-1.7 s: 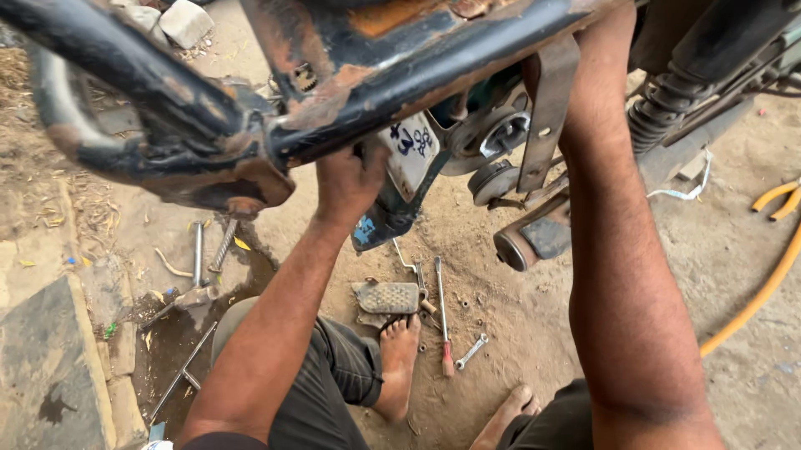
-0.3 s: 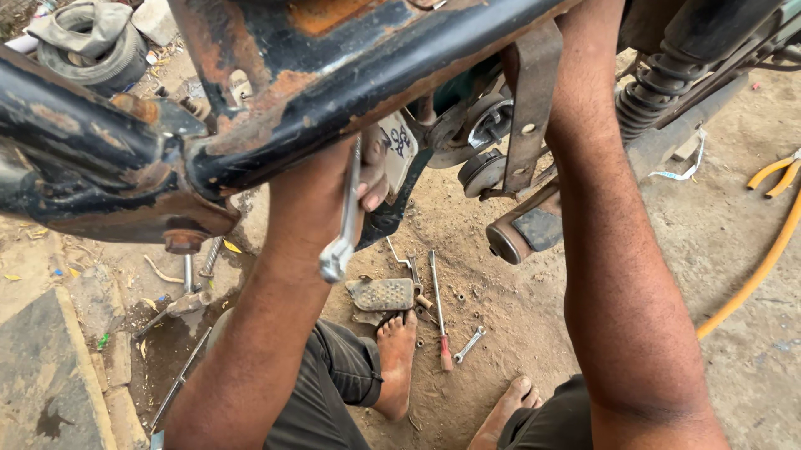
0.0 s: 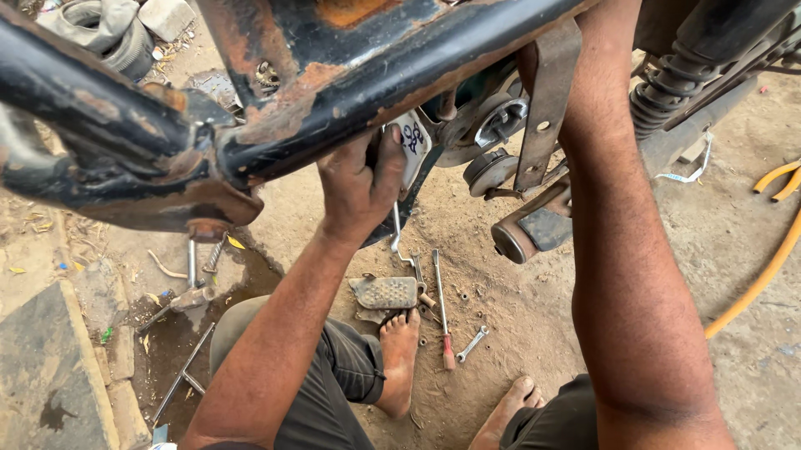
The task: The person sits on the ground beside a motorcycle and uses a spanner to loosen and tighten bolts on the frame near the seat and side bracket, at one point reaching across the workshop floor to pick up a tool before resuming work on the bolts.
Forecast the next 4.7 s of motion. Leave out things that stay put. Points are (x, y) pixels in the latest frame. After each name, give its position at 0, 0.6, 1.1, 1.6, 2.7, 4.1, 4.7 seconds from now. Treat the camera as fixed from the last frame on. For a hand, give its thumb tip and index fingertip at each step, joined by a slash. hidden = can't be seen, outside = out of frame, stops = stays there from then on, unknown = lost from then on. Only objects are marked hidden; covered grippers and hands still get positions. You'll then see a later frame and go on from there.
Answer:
long silver offset ring spanner: (393, 200) (342, 200) (398, 201) (399, 202) (379, 207) (356, 215) (406, 201)
left hand: (394, 134)/(397, 123) (358, 122)/(357, 121) (397, 125)/(394, 140) (389, 128)/(390, 139) (375, 113)/(373, 107) (375, 108)/(382, 121) (399, 132)/(398, 126)

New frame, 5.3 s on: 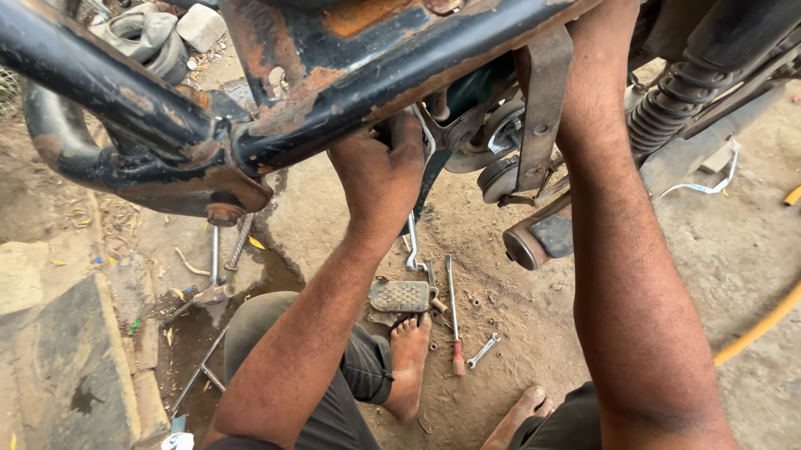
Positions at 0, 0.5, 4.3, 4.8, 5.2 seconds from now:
long silver offset ring spanner: (411, 215) (420, 207) (360, 168) (428, 208) (409, 213)
left hand: (405, 120)/(406, 139) (405, 121)/(409, 143) (385, 88)/(397, 79) (421, 112)/(420, 125) (404, 109)/(395, 101)

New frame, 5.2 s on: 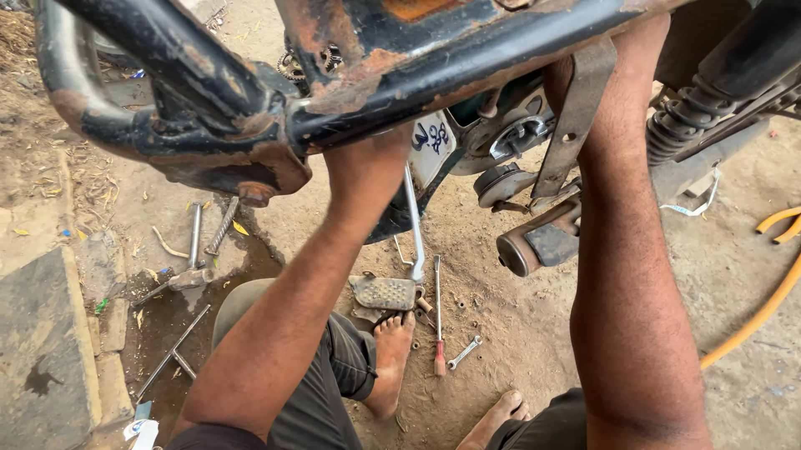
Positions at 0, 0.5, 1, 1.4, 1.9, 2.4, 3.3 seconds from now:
long silver offset ring spanner: (412, 210) (430, 198) (422, 196) (413, 197) (407, 192) (368, 182) (413, 208)
left hand: (417, 105)/(408, 95) (428, 105)/(421, 97) (436, 102)/(425, 104) (425, 104)/(419, 104) (405, 87)/(413, 88) (389, 92)/(398, 95) (411, 97)/(408, 92)
right hand: (562, 16)/(594, 7) (556, 14)/(596, 2) (556, 23)/(562, 31) (553, 25)/(563, 28) (557, 24)/(579, 26) (548, 26)/(566, 32) (570, 13)/(579, 19)

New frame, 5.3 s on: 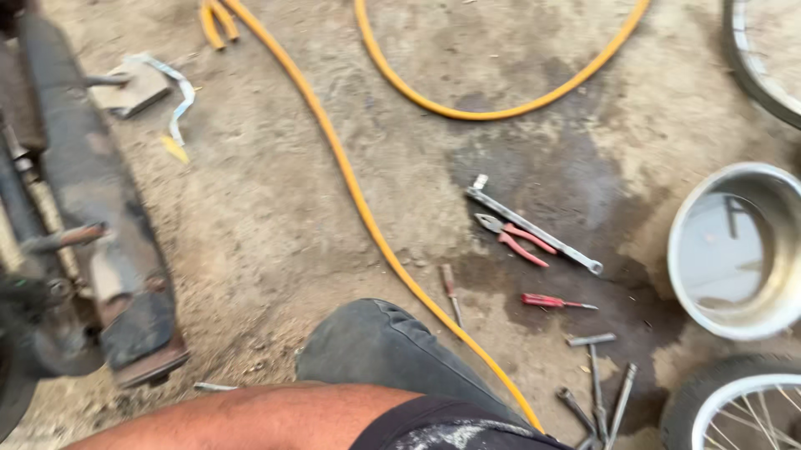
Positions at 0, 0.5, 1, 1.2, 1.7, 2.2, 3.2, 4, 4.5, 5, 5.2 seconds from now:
long silver offset ring spanner: hidden hidden hidden outside outside outside hidden (23, 379) outside outside outside
left hand: (55, 204)/(47, 207) (114, 52)/(105, 50) outside outside outside outside outside outside outside outside outside

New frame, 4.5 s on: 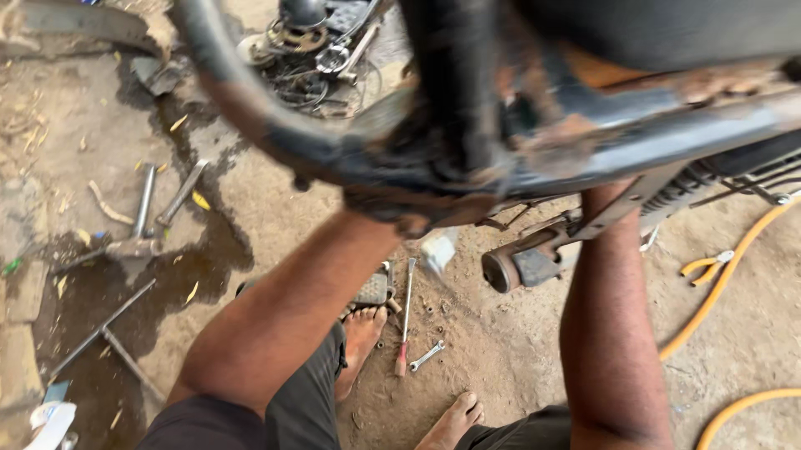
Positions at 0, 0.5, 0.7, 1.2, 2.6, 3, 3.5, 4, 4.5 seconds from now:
long silver offset ring spanner: (441, 247) (486, 258) (471, 259) (428, 233) (360, 233) (455, 250) (454, 236) (396, 249) (427, 229)
left hand: (482, 153)/(485, 146) (478, 176)/(472, 158) (464, 189)/(458, 169) (440, 166)/(432, 145) (426, 151)/(423, 134) (447, 180)/(447, 162) (468, 176)/(468, 153) (431, 149)/(423, 115) (432, 166)/(429, 151)
right hand: (604, 89)/(613, 88) (585, 102)/(598, 100) (586, 112)/(599, 111) (580, 107)/(599, 106) (608, 122)/(616, 104) (589, 134)/(611, 113) (583, 100)/(611, 81) (566, 118)/(600, 107) (596, 102)/(602, 106)

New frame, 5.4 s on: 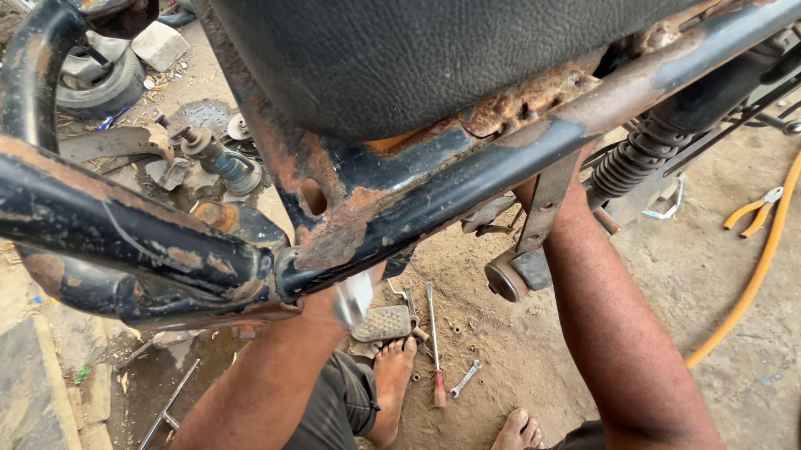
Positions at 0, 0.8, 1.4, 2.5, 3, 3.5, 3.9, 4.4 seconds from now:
long silver offset ring spanner: (354, 295) (441, 271) (291, 308) (424, 265) (290, 278) (421, 260) (264, 278) (385, 275)
left hand: (388, 216)/(375, 202) (420, 196)/(406, 187) (382, 161)/(374, 147) (400, 190)/(401, 189) (349, 158)/(346, 149) (398, 190)/(397, 184) (308, 154)/(332, 145) (363, 177)/(367, 163)
right hand: (546, 119)/(556, 110) (556, 101)/(564, 95) (551, 100)/(556, 93) (537, 88)/(540, 85) (540, 83)/(527, 95) (500, 97)/(518, 101) (503, 90)/(510, 99) (485, 105)/(512, 98)

